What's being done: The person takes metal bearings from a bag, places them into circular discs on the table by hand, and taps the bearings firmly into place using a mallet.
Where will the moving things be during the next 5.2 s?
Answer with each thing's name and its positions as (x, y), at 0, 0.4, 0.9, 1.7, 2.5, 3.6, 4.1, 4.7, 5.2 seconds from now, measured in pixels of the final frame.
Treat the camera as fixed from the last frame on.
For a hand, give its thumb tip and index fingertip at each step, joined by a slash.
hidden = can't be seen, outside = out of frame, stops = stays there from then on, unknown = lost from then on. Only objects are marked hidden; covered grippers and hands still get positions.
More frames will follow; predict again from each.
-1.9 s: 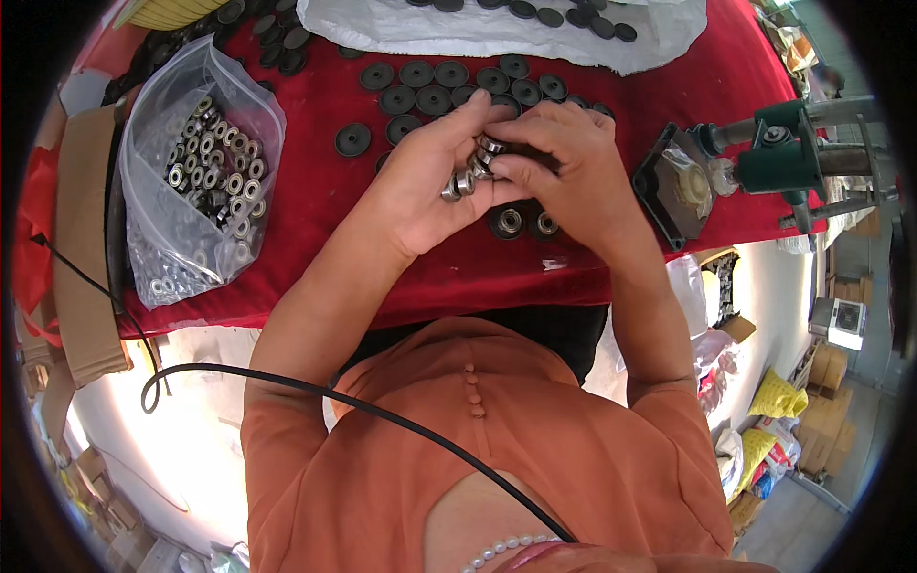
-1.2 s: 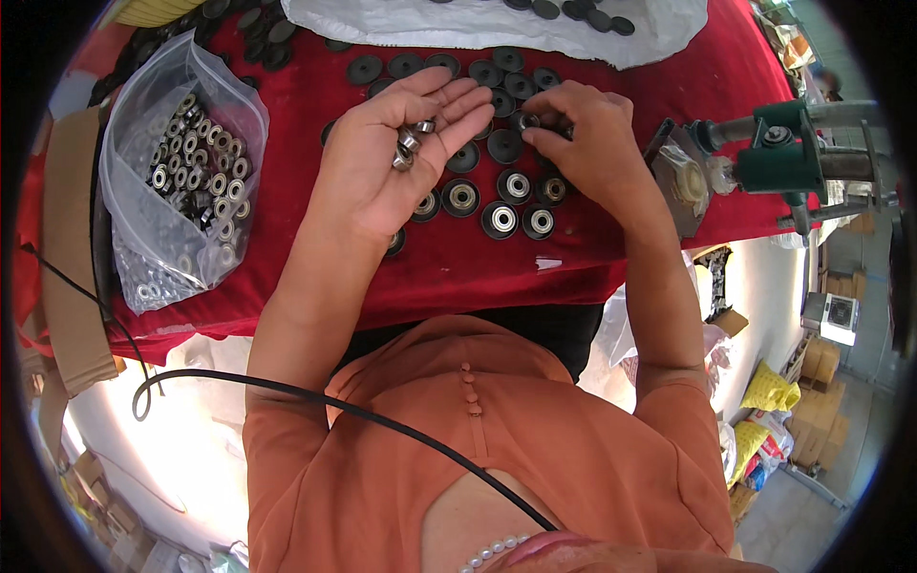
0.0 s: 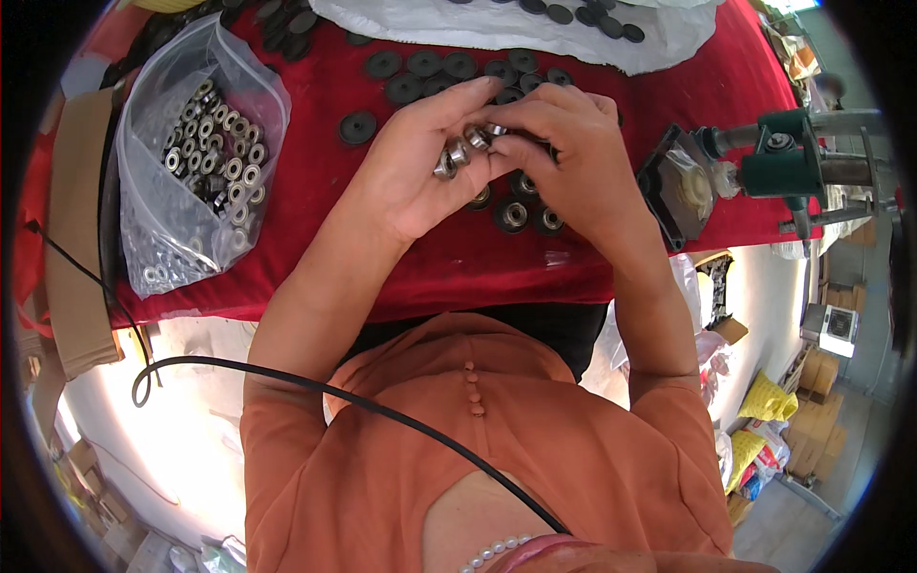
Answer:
small silver bearing: (494, 130) (524, 138) (514, 142) hidden hidden hidden (519, 145) hidden hidden
small silver bearing: (476, 139) (441, 114) (442, 116) (493, 127) (475, 152) stops
small silver bearing: (457, 152) (428, 131) (431, 133) (408, 121) (411, 122) (447, 147) (579, 96) (490, 111) (488, 113)
small silver bearing: (444, 166) (420, 147) (422, 151) (401, 138) (402, 140) (432, 159) (380, 126) (400, 122) (406, 125)
left hand: (463, 84)/(515, 86) (442, 64)/(474, 68) (447, 66)/(479, 70) (395, 43)/(439, 46) (396, 44)/(440, 43) (425, 49)/(493, 71) (363, 48)/(441, 51) (347, 51)/(411, 59) (353, 49)/(415, 61)
right hand: (504, 143)/(500, 124) (533, 148)/(535, 139) (526, 160)/(521, 150) (497, 140)/(504, 118) (519, 180)/(526, 142) (450, 173)/(447, 135) (567, 111)/(581, 78) (483, 127)/(508, 105) (494, 169)/(496, 123)

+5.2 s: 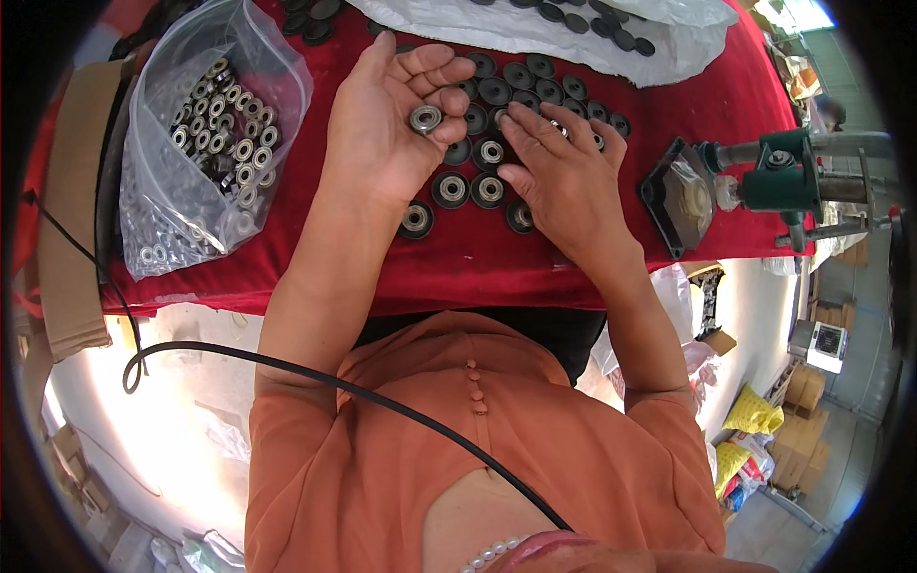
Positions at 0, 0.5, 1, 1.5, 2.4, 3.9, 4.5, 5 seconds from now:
small silver bearing: (426, 119) (426, 122) (443, 115) (483, 79) hidden (470, 119) stops
small silver bearing: hidden hidden hidden hidden hidden (378, 43) (429, 77) (456, 142)
small silver bearing: hidden hidden hidden hidden hidden (366, 58) (412, 84) (370, 71)
small silver bearing: hidden hidden hidden hidden hidden (355, 74) (411, 95) (384, 77)
left hand: (377, 39)/(439, 56) (390, 42)/(446, 60) (387, 36)/(462, 54) (381, 26)/(472, 34) (167, 103)/(186, 76) (320, 37)/(366, 20) (382, 40)/(449, 43) (345, 31)/(396, 27)
right hand: (506, 169)/(511, 125) (493, 165)/(508, 120) (490, 131)/(494, 91) (490, 96)/(491, 87) (466, 159)/(470, 123) (525, 146)/(526, 111) (449, 85)/(444, 65) (471, 152)/(471, 142)

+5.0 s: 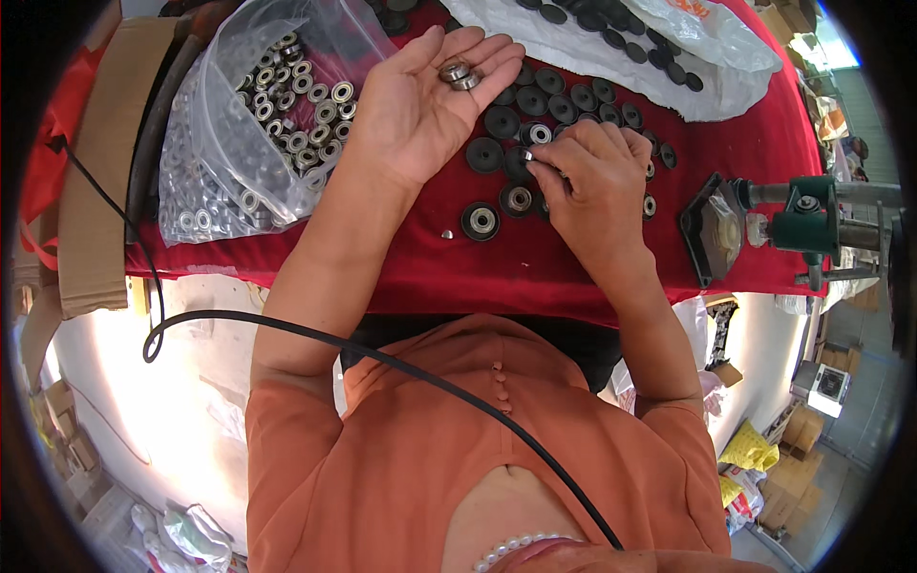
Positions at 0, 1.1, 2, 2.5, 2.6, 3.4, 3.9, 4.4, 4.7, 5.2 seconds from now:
small silver bearing: (454, 72) (492, 105) (482, 153) stops
small silver bearing: (464, 80) hidden (439, 73) (440, 73) (440, 72) (448, 83) (455, 113) stops
left hand: (434, 28)/(480, 33) (468, 35)/(533, 61) (404, 20)/(457, 27) (404, 19)/(455, 25) (403, 19)/(456, 25) (402, 7)/(473, 26) (332, 10)/(387, 2) (245, 78)/(258, 66) (311, 149)/(296, 107) (300, 201)/(275, 185)
right hand: (539, 166)/(542, 156) (498, 114)/(499, 94) (498, 183)/(489, 155) (499, 196)/(489, 156) (501, 193)/(492, 155) (456, 95)/(456, 79) (460, 125)/(460, 105) (529, 176)/(537, 136) (554, 204)/(558, 166) (551, 217)/(550, 179)

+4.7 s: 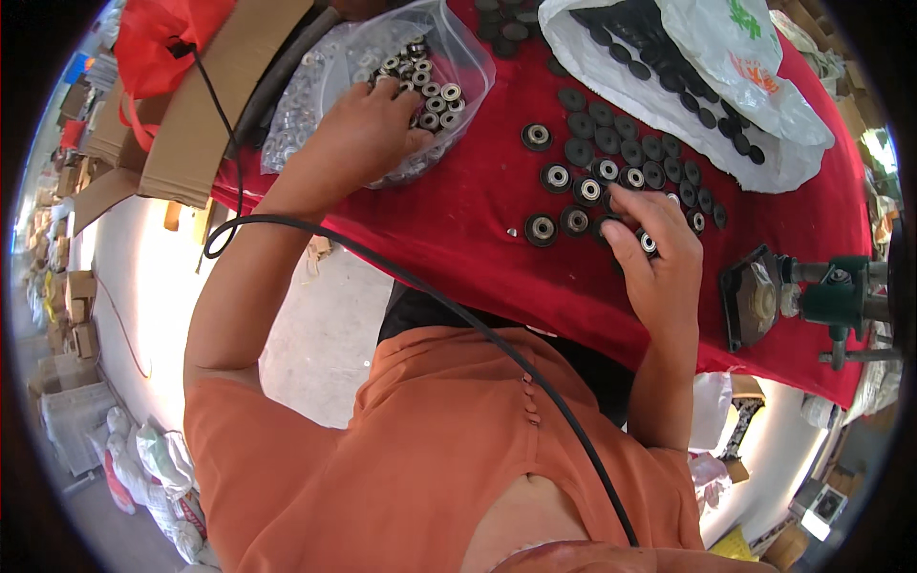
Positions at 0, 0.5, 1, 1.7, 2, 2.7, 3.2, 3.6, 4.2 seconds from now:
handful of silver bearings: hidden hidden hidden hidden hidden (432, 63) (582, 97) (574, 82) (579, 97)
small silver bearing: hidden hidden hidden hidden hidden hidden (605, 144) (594, 135) (716, 216)
left hand: (412, 134)/(408, 96) (394, 171)/(376, 152) (428, 108)/(412, 108) (455, 93)/(433, 72) (460, 94)/(440, 79) (448, 22)/(451, 43) (578, 67)/(592, 70) (563, 50)/(585, 49) (578, 67)/(604, 70)
right hand: (606, 225)/(615, 194) (601, 236)/(607, 203) (572, 248)/(573, 211) (601, 268)/(602, 234) (587, 274)/(588, 241) (588, 272)/(588, 243) (601, 158)/(619, 139) (589, 157)/(610, 136) (722, 225)/(730, 212)

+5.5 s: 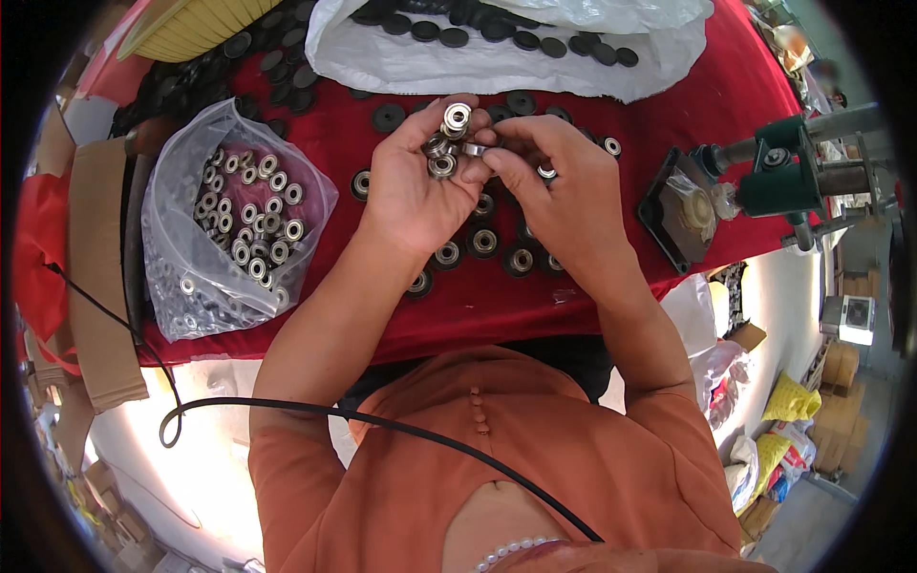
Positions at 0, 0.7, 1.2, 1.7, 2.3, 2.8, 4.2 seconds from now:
handful of silver bearings: (449, 140) (437, 137) (449, 152) (457, 152) (481, 168) (467, 158) (450, 150)
small silver bearing: (474, 149) (482, 132) (500, 148) (579, 135) hidden hidden hidden
small silver bearing: hidden hidden hidden hidden (506, 156) (570, 134) hidden
left hand: (435, 101)/(466, 101) (419, 100)/(449, 94) (441, 106)/(471, 102) (456, 116)/(487, 106) (488, 140)/(512, 126) (465, 115)/(498, 112) (452, 105)/(487, 104)
right hand: (490, 159)/(501, 133) (478, 139)/(487, 121) (511, 158)/(514, 145) (589, 139)/(593, 122) (513, 167)/(513, 141) (575, 139)/(581, 129) (579, 110)/(582, 93)

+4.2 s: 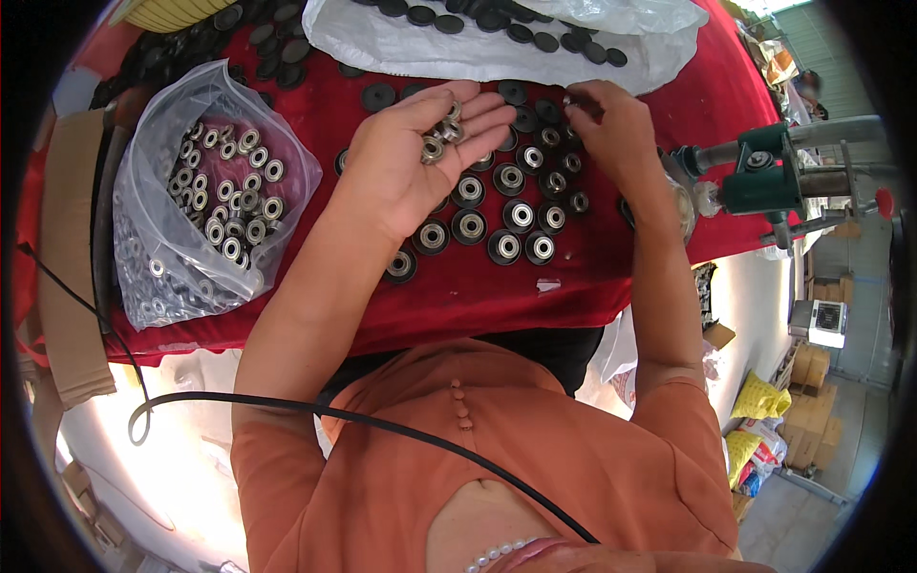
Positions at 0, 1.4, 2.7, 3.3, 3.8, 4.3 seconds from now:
handful of silver bearings: (441, 133) (410, 129) (415, 132) (442, 149) (413, 134) (418, 136)
small silver bearing: hidden hidden hidden (518, 104) (499, 133) hidden
small silver bearing: hidden hidden hidden (449, 139) (417, 122) (423, 124)
left hand: (449, 87)/(482, 90) (421, 74)/(446, 75) (418, 73)/(449, 80) (416, 68)/(481, 93) (390, 61)/(447, 73) (396, 62)/(453, 75)
right hand: (569, 104)/(573, 88) (541, 111)/(547, 95) (505, 149)/(523, 108) (511, 127)/(515, 105) (502, 140)/(502, 121) (491, 175)/(506, 133)

